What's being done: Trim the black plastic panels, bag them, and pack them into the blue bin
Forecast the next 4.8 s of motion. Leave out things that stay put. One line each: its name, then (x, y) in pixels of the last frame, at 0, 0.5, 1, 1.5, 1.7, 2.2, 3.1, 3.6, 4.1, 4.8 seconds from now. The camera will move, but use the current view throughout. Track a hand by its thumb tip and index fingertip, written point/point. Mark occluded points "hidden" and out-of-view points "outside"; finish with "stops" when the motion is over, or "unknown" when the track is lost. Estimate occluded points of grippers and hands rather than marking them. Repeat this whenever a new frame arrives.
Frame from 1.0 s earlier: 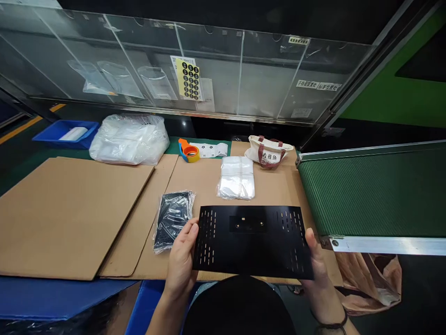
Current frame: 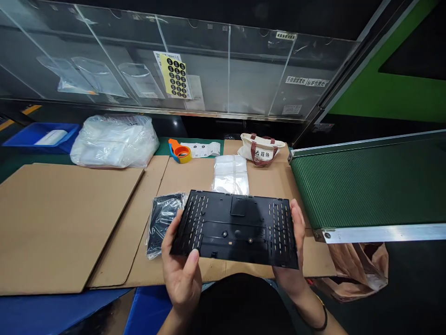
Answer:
black slotted plastic panel: (236, 228) (233, 228) (234, 230) (238, 226) (255, 222) (273, 219) (266, 216) (266, 215) (267, 216) (262, 205)
left hand: (195, 246)/(174, 221) (197, 250)/(166, 228) (196, 268)/(171, 229) (191, 222)/(194, 204) (208, 200)/(216, 196) (230, 199)/(229, 193) (225, 194)/(223, 190) (223, 196)/(222, 192) (223, 189)/(221, 187) (229, 185)/(227, 183)
right hand: (272, 238)/(295, 211) (266, 240)/(292, 207) (267, 237)/(279, 206) (262, 236)/(258, 221) (278, 223)/(271, 220) (288, 225)/(285, 225) (280, 223)/(276, 222) (281, 223)/(277, 222) (282, 222)/(277, 221) (269, 218)/(266, 215)

